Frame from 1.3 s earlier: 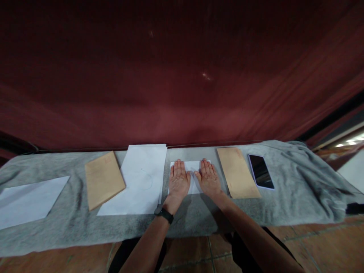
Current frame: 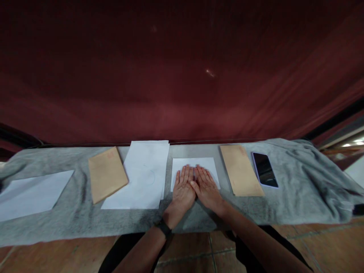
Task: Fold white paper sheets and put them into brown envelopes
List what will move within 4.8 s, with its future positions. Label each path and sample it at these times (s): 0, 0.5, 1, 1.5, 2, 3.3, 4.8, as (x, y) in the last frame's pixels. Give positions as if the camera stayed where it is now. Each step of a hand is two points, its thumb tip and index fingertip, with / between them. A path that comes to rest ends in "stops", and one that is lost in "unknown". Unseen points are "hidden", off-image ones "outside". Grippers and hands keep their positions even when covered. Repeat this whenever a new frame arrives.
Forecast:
left hand: (191, 183)/(193, 169) (187, 181)/(182, 167) (189, 176)/(185, 164) (191, 171)/(191, 160) (188, 170)/(184, 160) (199, 184)/(200, 169) (195, 181)/(193, 170)
right hand: (192, 184)/(194, 169) (201, 179)/(207, 166) (201, 175)/(205, 163) (193, 170)/(194, 160) (196, 170)/(201, 159) (195, 179)/(195, 166) (199, 178)/(201, 166)

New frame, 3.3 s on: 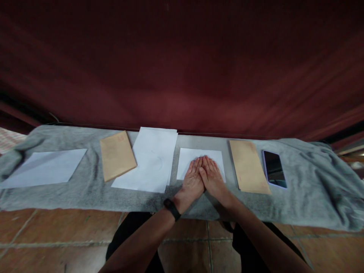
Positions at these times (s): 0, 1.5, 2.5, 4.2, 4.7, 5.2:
left hand: (204, 175)/(207, 161) (201, 172)/(199, 161) (198, 161)/(197, 151) (200, 163)/(196, 152) stops
right hand: (202, 170)/(202, 158) (205, 170)/(208, 158) (203, 161)/(204, 152) unknown

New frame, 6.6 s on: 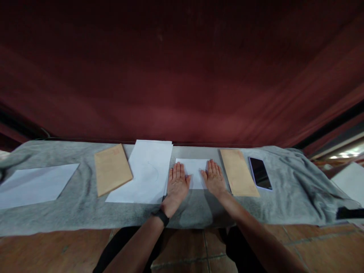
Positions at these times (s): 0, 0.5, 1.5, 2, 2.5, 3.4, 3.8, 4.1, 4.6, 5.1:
folded white paper sheet: (195, 174) (195, 174) (195, 174) (195, 174) (195, 174) (195, 174) (195, 174) (196, 173) (202, 168) (204, 166)
left hand: (188, 176)/(182, 166) (193, 180)/(194, 169) (193, 172)/(194, 162) (191, 171)/(187, 160) (189, 173)/(183, 163) (191, 181)/(187, 169) (182, 172)/(177, 161) (179, 168)/(174, 160) (183, 159)/(188, 159) (193, 172)/(190, 164)
right hand: (203, 172)/(210, 162) (197, 179)/(197, 168) (196, 171)/(195, 163) (200, 170)/(204, 161) (202, 171)/(209, 161) (201, 178)/(204, 166) (202, 178)/(206, 167) (202, 178)/(206, 166) (200, 176)/(197, 163) (220, 164)/(214, 159)

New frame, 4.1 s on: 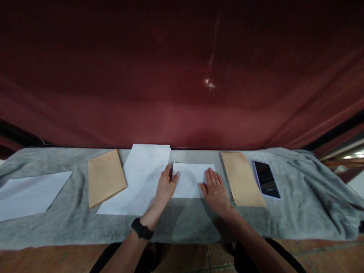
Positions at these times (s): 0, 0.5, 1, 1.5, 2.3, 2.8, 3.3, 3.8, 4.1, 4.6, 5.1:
folded white paper sheet: (195, 180) (200, 175) (203, 173) (196, 185) stops
left hand: (177, 175)/(171, 165) (179, 166)/(186, 165) (190, 180)/(188, 170) (181, 182)/(177, 163) (195, 188)/(197, 174) (191, 186)/(187, 173) (193, 184)/(191, 172) (195, 184)/(194, 171) (195, 185)/(190, 172) (194, 183)/(190, 172) (195, 182)/(196, 170)
right hand: (202, 185)/(206, 172) (198, 185)/(195, 170) (220, 171)/(214, 165) (220, 188)/(218, 175) (197, 184)/(197, 173) (199, 185)/(202, 172) (201, 182)/(204, 171) (199, 181)/(199, 171) (202, 181)/(204, 170) (205, 180)/(207, 170) (198, 180)/(197, 170)

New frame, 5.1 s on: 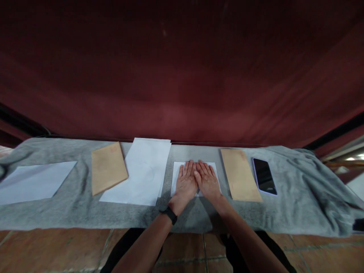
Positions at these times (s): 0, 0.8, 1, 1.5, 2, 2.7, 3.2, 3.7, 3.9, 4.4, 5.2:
left hand: (194, 176)/(195, 165) (190, 178)/(187, 164) (189, 178)/(186, 165) (192, 181)/(192, 167) (191, 182)/(189, 169) (196, 182)/(197, 170) (195, 181)/(192, 168) (199, 183)/(199, 170) (199, 183)/(199, 171) (199, 184)/(200, 171) (195, 179)/(189, 167)
right hand: (196, 173)/(196, 164) (201, 175)/(206, 164) (201, 176)/(207, 164) (201, 176)/(203, 165) (198, 178)/(200, 166) (200, 178)/(201, 166) (203, 178)/(209, 166) (198, 177)/(197, 166) (198, 178)/(197, 167) (199, 179)/(197, 167) (201, 178)/(205, 165)

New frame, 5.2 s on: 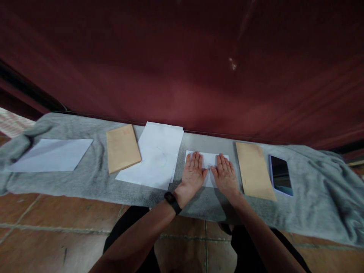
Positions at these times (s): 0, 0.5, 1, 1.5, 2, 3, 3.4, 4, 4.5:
left hand: (206, 170)/(201, 157) (207, 170)/(200, 156) (205, 170)/(204, 158) (207, 170)/(207, 159) (201, 167)/(196, 154) (201, 171)/(199, 158) (198, 169)/(195, 157) (204, 170)/(207, 158) (199, 166)/(195, 154)
right hand: (213, 169)/(218, 157) (217, 169)/(225, 159) (209, 170)/(210, 158) (211, 168)/(213, 157) (215, 168)/(222, 157) (211, 172)/(215, 160) (214, 172)/(222, 160) (208, 166)/(207, 157) (214, 167)/(221, 157)

